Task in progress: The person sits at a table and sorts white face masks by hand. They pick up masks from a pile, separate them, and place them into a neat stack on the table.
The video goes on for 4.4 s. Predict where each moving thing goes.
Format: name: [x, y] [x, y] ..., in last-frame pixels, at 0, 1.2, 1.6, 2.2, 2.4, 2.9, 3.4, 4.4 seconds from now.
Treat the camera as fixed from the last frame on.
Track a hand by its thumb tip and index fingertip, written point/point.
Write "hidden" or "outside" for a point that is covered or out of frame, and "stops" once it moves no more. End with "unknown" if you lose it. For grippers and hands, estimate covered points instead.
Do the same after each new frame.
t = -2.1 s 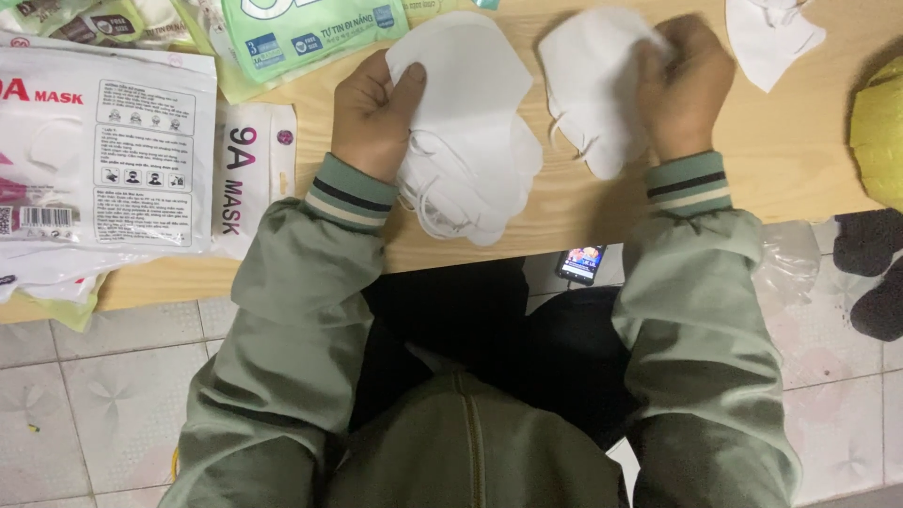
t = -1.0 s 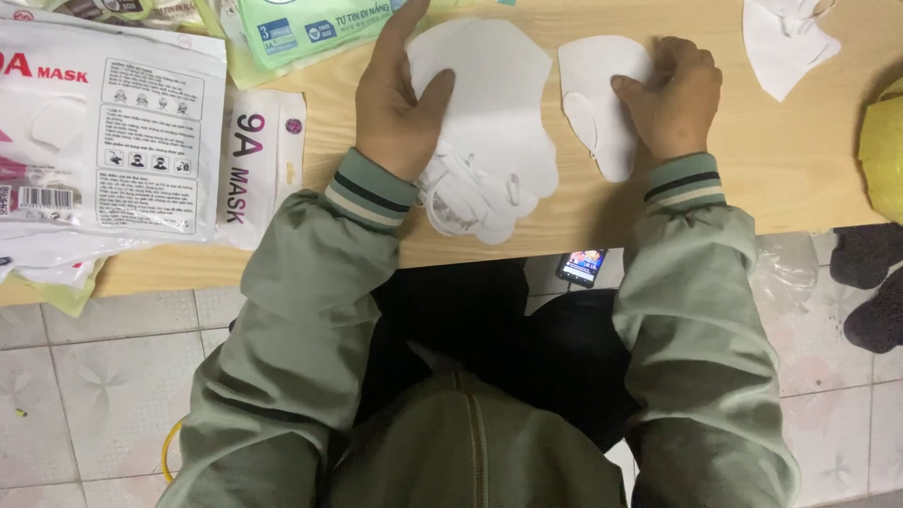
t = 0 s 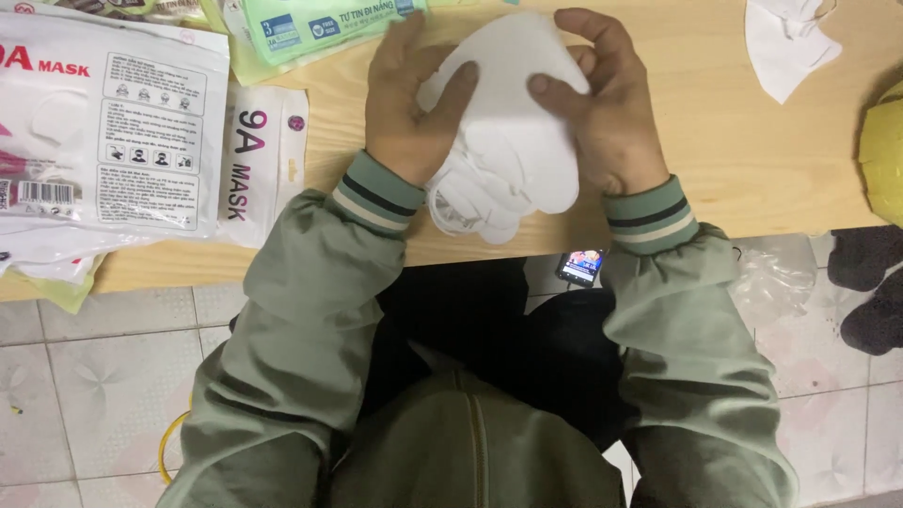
pile of white face masks: [480, 176] [595, 89] [594, 96] stops
stack of white face masks: hidden [418, 52] [453, 77] [459, 79] [458, 81] [463, 84] [463, 83] [477, 99]
white face mask: hidden [676, 42] [677, 60] [673, 60] [675, 58] [673, 62] [673, 56] [477, 91]
left hand: [468, 69]/[463, 44] [357, 17]/outside [405, 34]/[418, 17] [417, 42]/[432, 29] [417, 43]/[432, 32] [419, 43]/[434, 39] [413, 43]/[436, 36] [430, 54]/[435, 21]
right hand: [533, 80]/[561, 23] [622, 95]/[659, 36] [682, 66]/[749, 35] [690, 69]/[721, 65] [717, 61]/[733, 57] [744, 43]/[742, 39] [739, 20]/[760, 44] [654, 69]/[722, 35]

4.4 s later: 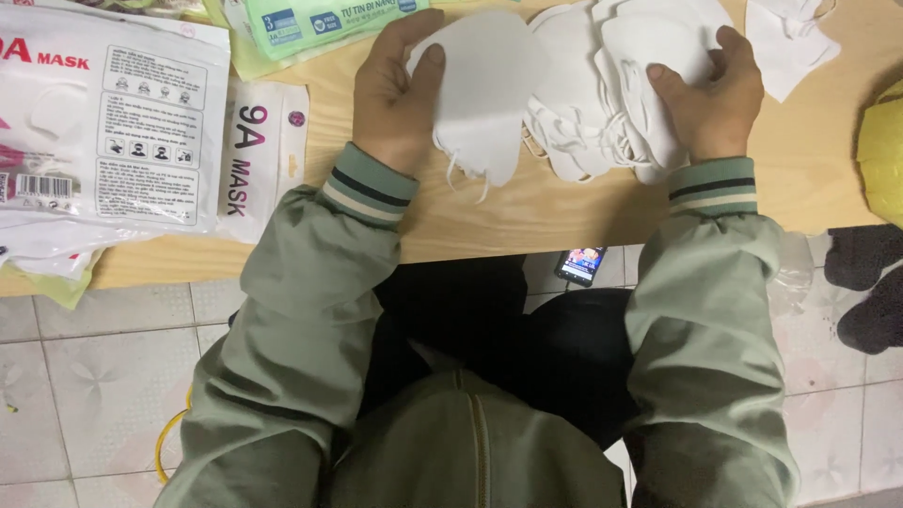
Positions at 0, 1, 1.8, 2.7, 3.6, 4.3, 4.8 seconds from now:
stack of white face masks: [480, 96] [491, 127] [488, 99] [486, 96] [488, 97] [488, 97] [495, 123]
white face mask: [663, 71] [519, 98] [491, 88] hidden hidden hidden hidden
white face mask: hidden [679, 69] [680, 56] [483, 82] [490, 80] [488, 80] hidden
white face mask: hidden hidden hidden [655, 74] [668, 76] [695, 68] [527, 101]
left hand: [433, 50]/[439, 17] [468, 67]/[472, 37] [443, 62]/[462, 42] [446, 59]/outside [449, 65]/[464, 40] [451, 63]/[465, 42] [480, 66]/[476, 48]
right hand: [655, 68]/[722, 34] [554, 83]/[570, 61] [726, 43]/outside [672, 48]/[687, 26] [663, 71]/[735, 43] [745, 31]/[771, 21] [573, 71]/[593, 52]

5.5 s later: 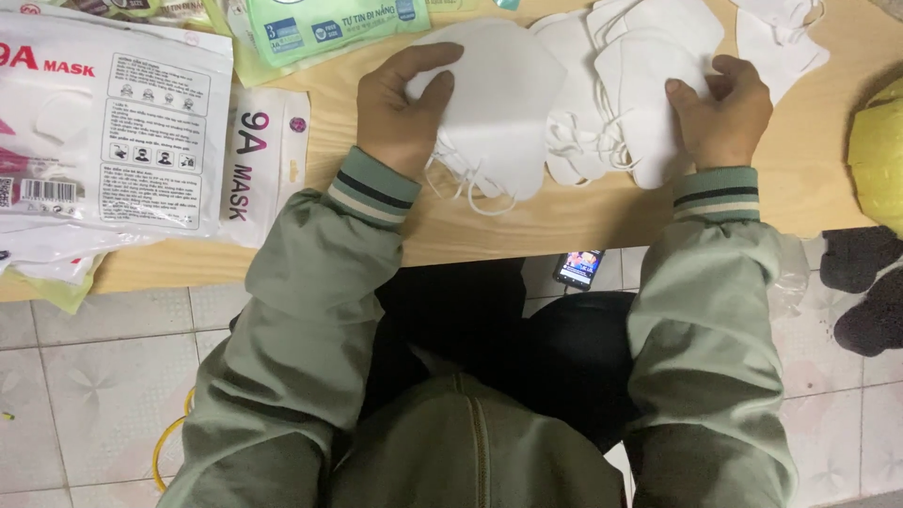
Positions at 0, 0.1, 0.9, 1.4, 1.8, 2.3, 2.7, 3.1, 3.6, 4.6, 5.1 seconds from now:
stack of white face masks: [491, 113] [491, 114] [495, 139] [486, 115] [482, 117] [483, 116] [487, 140] [479, 122] [479, 126] [482, 156] [471, 134]
white face mask: [649, 99] [648, 99] [512, 128] [487, 107] [483, 109] [484, 108] hidden hidden hidden hidden hidden
white face mask: hidden hidden [669, 89] [647, 80] [643, 80] [648, 68] [522, 96] [481, 111] [483, 112] hidden hidden
white face mask: hidden hidden hidden hidden hidden hidden [665, 53] [665, 53] [674, 54] [513, 89] [476, 114]
left hand: [444, 74]/[459, 51] [445, 74]/[459, 53] [468, 89]/[470, 64] [446, 75]/[459, 56] [445, 76]/[460, 59] [446, 77]/[461, 60] [468, 59]/[476, 57] [444, 75]/[453, 60] [446, 82]/[444, 34] [459, 71]/[475, 74] [441, 81]/[454, 77]
right hand: [673, 82]/[713, 62] [677, 83]/[713, 65] [532, 94]/[549, 61] [661, 80]/[721, 52] [656, 82]/[723, 44] [674, 71]/[693, 53] [551, 96]/[571, 57] [672, 54]/[683, 37] [676, 86]/[730, 61] [560, 108]/[560, 94] [668, 84]/[732, 62]

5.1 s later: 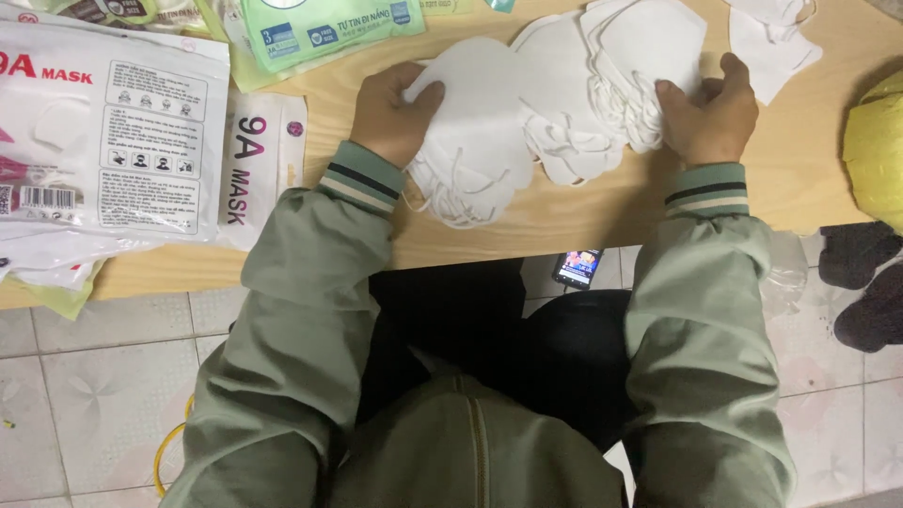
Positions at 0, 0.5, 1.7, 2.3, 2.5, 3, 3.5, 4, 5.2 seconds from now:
stack of white face masks: [468, 134] [461, 124] [468, 124] [470, 122] [470, 122] [468, 123] [466, 125] [457, 118] [438, 125]
white face mask: [655, 54] [687, 36] [477, 84] [476, 86] [475, 87] [474, 87] [468, 94] hidden hidden
white face mask: hidden hidden [654, 53] [653, 49] [654, 49] [656, 46] [635, 43] [463, 90] hidden
left hand: [438, 82]/[450, 78] [416, 70]/[417, 45] [427, 71]/[441, 61] [431, 71]/[442, 62] [431, 72]/[444, 64] [428, 75]/[440, 54] [427, 77]/[438, 48] [431, 75]/[427, 71] [389, 33]/[407, 41]
right hand: [664, 82]/[727, 59] [716, 54]/[730, 55] [654, 87]/[698, 77] [661, 88]/[664, 82] [638, 93]/[676, 62] [666, 83]/[670, 84] [669, 53]/[661, 62] [493, 135]/[488, 123] [460, 75]/[472, 54]

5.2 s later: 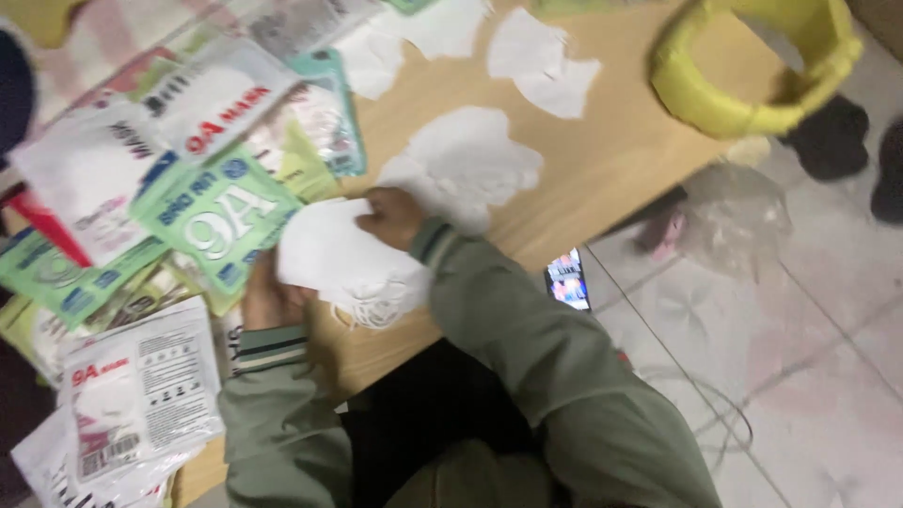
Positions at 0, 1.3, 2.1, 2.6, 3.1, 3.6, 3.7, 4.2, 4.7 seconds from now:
stack of white face masks: [350, 261] [365, 262] [366, 256] [373, 263] [367, 272] [372, 259] stops
white face mask: hidden [415, 156] [357, 244] [366, 248] hidden hidden hidden hidden hidden
white face mask: hidden hidden [459, 140] [457, 140] [348, 234] [363, 243] [366, 242] hidden hidden
white face mask: hidden hidden hidden hidden [442, 147] [448, 141] [454, 139] [393, 186] [353, 245]
left hand: [271, 235]/[290, 229] [326, 256]/[308, 228] [324, 246]/[316, 231] [337, 255]/[328, 229] [302, 230]/[333, 232] [332, 253]/[302, 215] [336, 250]/[314, 218] [328, 235]/[333, 228] [333, 248]/[321, 226]
right hand: [353, 220]/[358, 200] [452, 153]/[467, 142] [464, 164]/[473, 136] [471, 150]/[474, 142] [374, 244]/[370, 237] [460, 166]/[458, 141] [473, 170]/[471, 151] [432, 173]/[433, 164] [427, 176]/[418, 162]

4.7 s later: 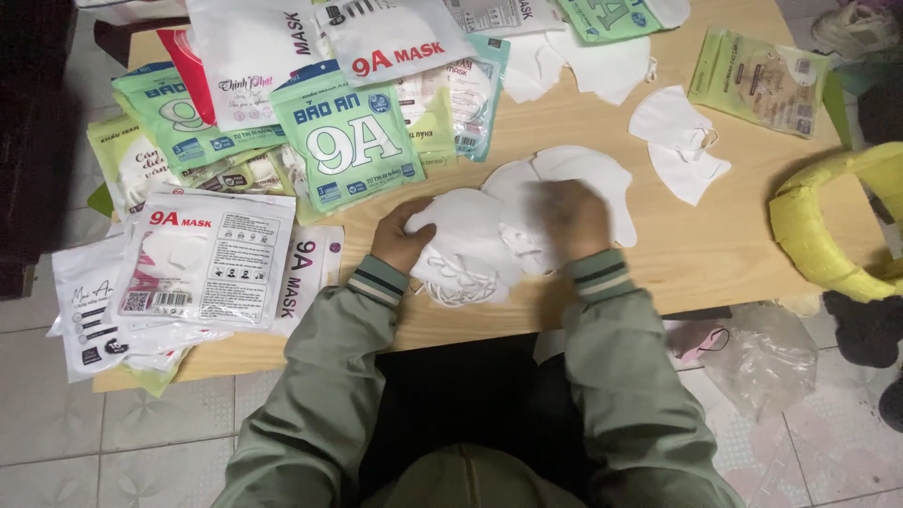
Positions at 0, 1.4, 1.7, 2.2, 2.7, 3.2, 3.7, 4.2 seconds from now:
white face mask: hidden [580, 174] [577, 183] [548, 200] [453, 238] [455, 232] hidden hidden
left hand: [430, 221]/[426, 197] [434, 219]/[434, 210] [434, 223]/[429, 191] [433, 220]/[436, 209] [425, 221]/[422, 222] [427, 218]/[421, 204] [416, 214]/[413, 191] [422, 218]/[408, 179]
right hand: [545, 200]/[540, 183] [550, 201]/[547, 186] [571, 214]/[576, 202] [579, 188]/[577, 179] [463, 255]/[462, 239] [572, 216]/[583, 199] [592, 196]/[589, 196] [580, 208]/[585, 200]

